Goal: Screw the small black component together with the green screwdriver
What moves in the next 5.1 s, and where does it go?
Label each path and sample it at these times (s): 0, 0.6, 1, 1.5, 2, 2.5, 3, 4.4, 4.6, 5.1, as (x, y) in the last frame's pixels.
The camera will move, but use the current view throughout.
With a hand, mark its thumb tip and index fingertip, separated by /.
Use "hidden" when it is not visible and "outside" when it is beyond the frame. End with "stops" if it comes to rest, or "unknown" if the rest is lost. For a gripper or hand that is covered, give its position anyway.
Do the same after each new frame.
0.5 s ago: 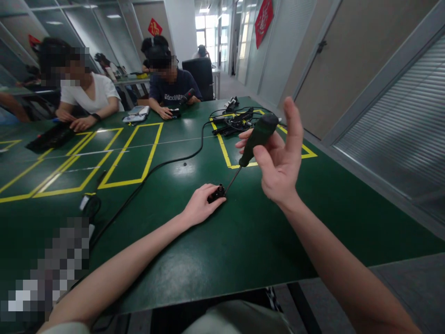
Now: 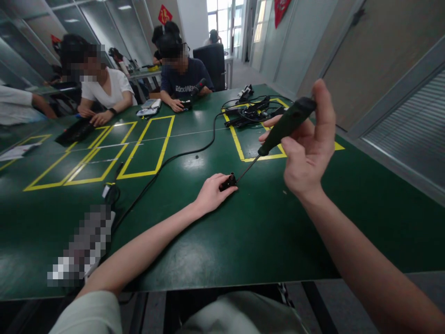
right hand: (275, 143)/(319, 90) (265, 146)/(311, 93) (265, 138)/(295, 92) (273, 142)/(321, 87) (276, 142)/(319, 90) (277, 144)/(317, 91) (271, 143)/(312, 95) (284, 139)/(325, 94) (283, 139)/(324, 94) (279, 143)/(330, 97)

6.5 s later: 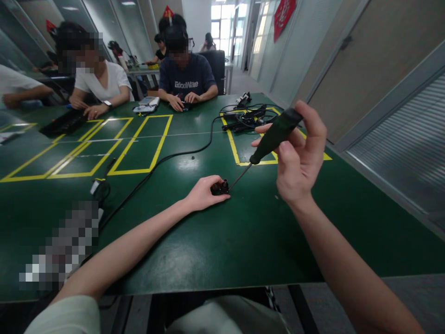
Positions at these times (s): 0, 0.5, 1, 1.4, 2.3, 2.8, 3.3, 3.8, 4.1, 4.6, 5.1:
right hand: (275, 151)/(302, 107) (276, 149)/(306, 107) (267, 153)/(312, 105) (266, 154)/(311, 110) (263, 151)/(315, 103) (262, 153)/(302, 113) (258, 158)/(310, 117) (259, 161)/(311, 117) (269, 154)/(313, 115) (269, 157)/(309, 110) (267, 160)/(323, 106)

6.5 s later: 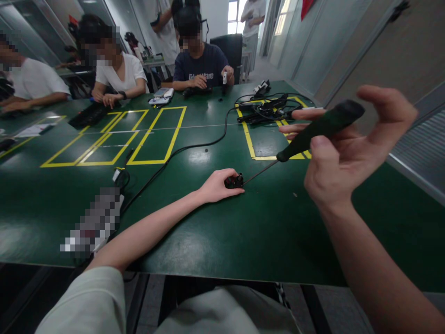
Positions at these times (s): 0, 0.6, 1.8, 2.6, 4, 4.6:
green screwdriver: (305, 139) (302, 138) (306, 151) (313, 147) (316, 145) (299, 138)
left hand: (244, 192)/(236, 184) (245, 192)/(236, 185) (238, 197)/(245, 169) (246, 198)/(237, 188) stops
right hand: (303, 145)/(371, 97) (312, 145)/(358, 94) (291, 153)/(348, 109) (292, 159)/(387, 109) (297, 158)/(384, 106) (280, 154)/(341, 96)

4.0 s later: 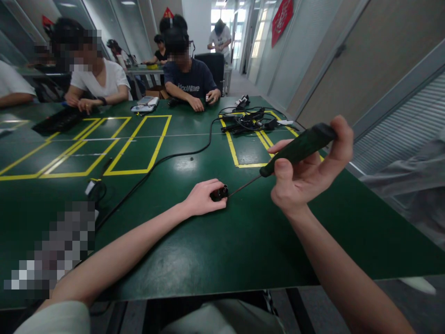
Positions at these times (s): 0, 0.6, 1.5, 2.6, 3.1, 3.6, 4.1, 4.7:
green screwdriver: (285, 157) (271, 151) (273, 152) (276, 153) (277, 151) (274, 152) stops
right hand: (271, 168)/(331, 127) (257, 165)/(300, 117) (270, 158)/(303, 121) (278, 158)/(326, 112) (284, 153)/(327, 107) (279, 156)/(324, 113) (285, 158)/(317, 119) (271, 167)/(311, 127)

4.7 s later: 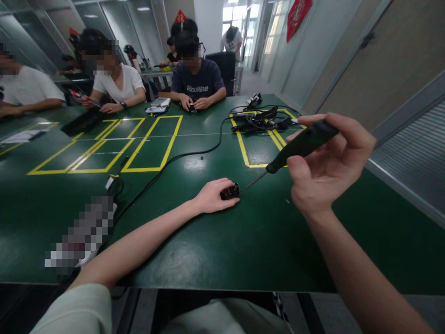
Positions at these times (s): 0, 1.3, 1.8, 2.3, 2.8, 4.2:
green screwdriver: (291, 152) (291, 148) (287, 153) (288, 155) (282, 162) (251, 191)
small black component: (230, 193) (230, 193) (230, 193) (231, 192) (230, 188) (233, 180)
left hand: (239, 201)/(232, 196) (239, 201)/(234, 195) (239, 201)/(234, 195) (240, 198)/(233, 194) (239, 196)/(233, 193) (235, 183)/(237, 177)
right hand: (287, 165)/(333, 123) (303, 154)/(334, 109) (290, 166)/(332, 119) (279, 163)/(330, 121) (269, 149)/(281, 121) (241, 169)/(245, 167)

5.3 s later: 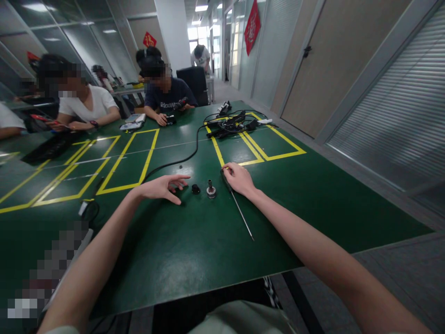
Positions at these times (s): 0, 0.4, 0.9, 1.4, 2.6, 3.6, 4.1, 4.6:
small black component: (196, 188) (196, 189) (203, 191) (198, 184) hidden (114, 170) (115, 158) (116, 161)
small black stem with round metal base: (211, 190) (211, 190) (212, 189) (202, 185) hidden (131, 171) stops
left hand: (180, 202)/(192, 178) (200, 211)/(196, 168) (214, 204)/(210, 184) (210, 190)/(198, 189) unknown

